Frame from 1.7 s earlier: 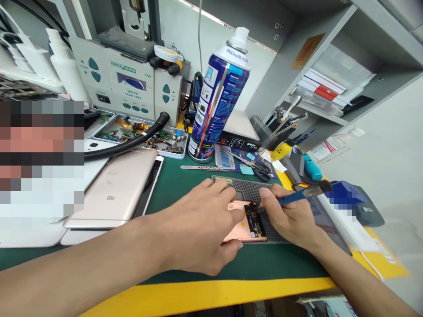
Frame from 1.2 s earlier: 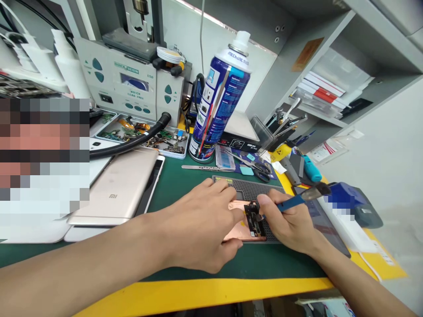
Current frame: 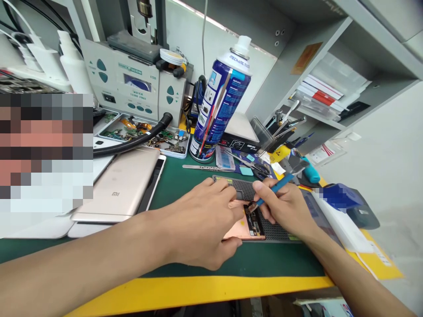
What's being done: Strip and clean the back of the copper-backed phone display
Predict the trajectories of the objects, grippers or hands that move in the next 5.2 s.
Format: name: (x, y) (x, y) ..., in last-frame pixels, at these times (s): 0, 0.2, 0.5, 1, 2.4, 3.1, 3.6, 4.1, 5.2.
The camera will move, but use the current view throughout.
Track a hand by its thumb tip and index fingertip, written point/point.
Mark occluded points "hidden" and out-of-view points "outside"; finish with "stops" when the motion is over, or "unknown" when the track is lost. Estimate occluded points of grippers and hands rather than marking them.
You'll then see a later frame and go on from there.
copper-backed phone display: (235, 221) (235, 221) (235, 220) (237, 219) (233, 222) (249, 218) (259, 200) (287, 148) (264, 179)
blue-handled precision knife: (278, 187) (276, 186) (274, 186) (284, 184) (284, 188) (313, 173) (311, 188) (348, 187) (334, 239)
left hand: (241, 240)/(236, 225) (241, 241)/(232, 226) (240, 239)/(231, 227) (240, 239)/(232, 228) (225, 230)/(240, 215) (234, 224)/(259, 207) (242, 211)/(277, 191) (282, 178)/(262, 168) (277, 156)/(295, 161)
right hand: (254, 185)/(259, 204) (261, 195)/(256, 195) (255, 199)/(266, 206) (256, 193)/(271, 196) (262, 199)/(271, 201) (285, 168)/(282, 180) (290, 198)/(279, 195) (323, 182)/(309, 183) (288, 225)/(275, 229)

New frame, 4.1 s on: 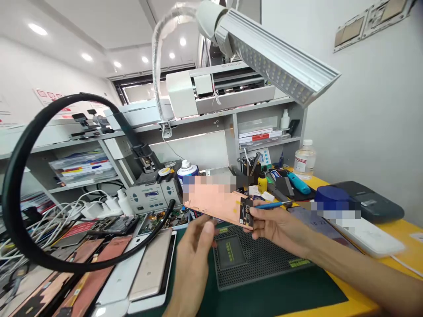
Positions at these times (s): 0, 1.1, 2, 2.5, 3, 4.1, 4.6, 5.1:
copper-backed phone display: (218, 202) (215, 224) (218, 225) (217, 225) (225, 232) (232, 230) (231, 231) (230, 236)
blue-handled precision knife: (270, 205) (271, 248) (271, 251) (272, 232) (267, 211) (257, 254) (260, 246) (259, 231)
left hand: (209, 224)/(213, 218) (213, 209)/(227, 206) (213, 209)/(229, 209) (211, 208)/(228, 210) (222, 225)/(236, 218) (228, 227)/(240, 227) (229, 228)/(240, 226) (235, 228)/(233, 228)
right hand: (249, 210)/(252, 212) (241, 250)/(243, 258) (241, 257)/(246, 267) (248, 232)/(246, 226) (256, 207)/(262, 214) (239, 268)/(237, 267) (245, 258)/(243, 261) (244, 245)/(249, 251)

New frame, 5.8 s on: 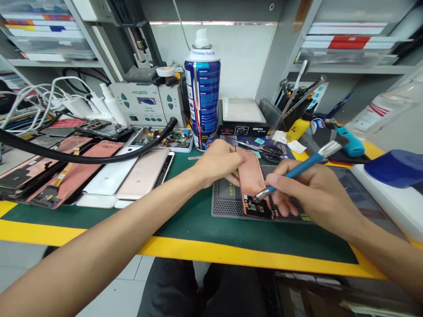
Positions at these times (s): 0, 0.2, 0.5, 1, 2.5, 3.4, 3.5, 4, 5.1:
copper-backed phone display: (252, 183) (251, 184) (250, 183) (254, 183) (267, 193) (269, 195) (269, 194) (269, 195) (265, 189)
blue-handled precision knife: (297, 170) (291, 170) (288, 176) (309, 159) (345, 133) (360, 130) (363, 128) (358, 129) (354, 130)
metal tweezers: (197, 158) (197, 158) (197, 158) (197, 158) (239, 143) (247, 145) stops
left hand: (245, 162)/(246, 165) (235, 165)/(237, 167) (239, 211)/(244, 187) (242, 214)/(246, 195) (234, 154)/(229, 147) (274, 239)/(289, 171) (275, 240)/(286, 172) (270, 236)/(279, 172) (276, 242)/(267, 174)
right hand: (263, 179)/(277, 194) (262, 174)/(276, 190) (259, 180)/(258, 186) (275, 166)/(283, 193) (311, 129)/(309, 149) (319, 126)/(320, 145) (319, 126)/(320, 145) (316, 127)/(317, 146) (314, 128)/(311, 146)

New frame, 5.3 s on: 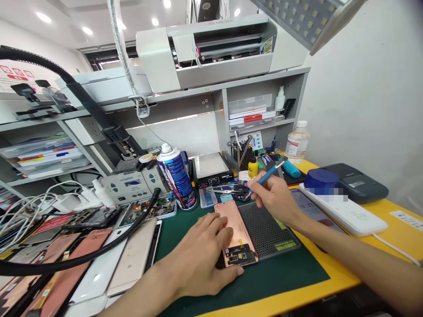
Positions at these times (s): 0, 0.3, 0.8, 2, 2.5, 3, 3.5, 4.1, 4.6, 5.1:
copper-backed phone display: (235, 232) (235, 231) (232, 229) (227, 225) stops
blue-handled precision knife: (266, 177) (258, 186) (242, 207) (250, 228) (246, 229) (243, 220) (250, 229) (246, 222) (246, 234) (249, 228)
left hand: (247, 276)/(236, 236) (242, 270)/(234, 236) (238, 265)/(232, 230) (236, 260)/(231, 243) stops
right hand: (247, 181)/(254, 191) (240, 191)/(249, 200) (228, 224)/(236, 231) (236, 248)/(232, 249) (235, 252)/(230, 253) (235, 246)/(228, 244) (239, 251)/(232, 252) (238, 250)/(232, 245) (239, 257)/(224, 250) (242, 256)/(230, 251)

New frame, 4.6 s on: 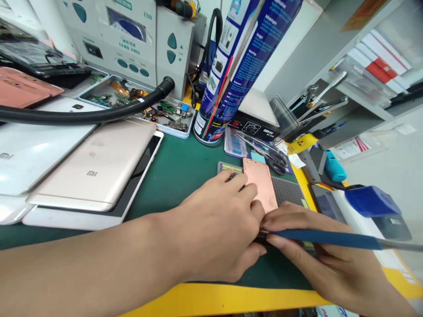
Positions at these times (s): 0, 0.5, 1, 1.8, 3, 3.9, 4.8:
blue-handled precision knife: (334, 239) (335, 231) (337, 240) (339, 243) (343, 244) (343, 242) (345, 254)
right hand: (275, 244)/(268, 232) (278, 243)/(271, 235) (277, 244)/(271, 236) (282, 246)/(275, 242) (283, 245)/(274, 243) (278, 242)/(269, 234) (277, 248)/(268, 246)

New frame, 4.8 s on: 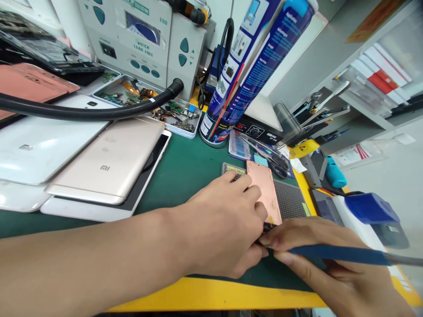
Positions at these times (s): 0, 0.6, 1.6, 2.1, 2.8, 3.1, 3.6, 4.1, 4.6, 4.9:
blue-handled precision knife: (344, 254) (334, 239) (330, 225) (342, 251) (339, 241) (337, 234) (336, 230) stops
right hand: (278, 247)/(270, 244) (274, 238)/(271, 237) (270, 227)/(271, 224) (269, 237)/(271, 241) (272, 236)/(276, 241) (273, 232)/(278, 237) (274, 232)/(279, 238) (273, 231)/(277, 236) (273, 232)/(278, 237) (275, 230)/(281, 236)

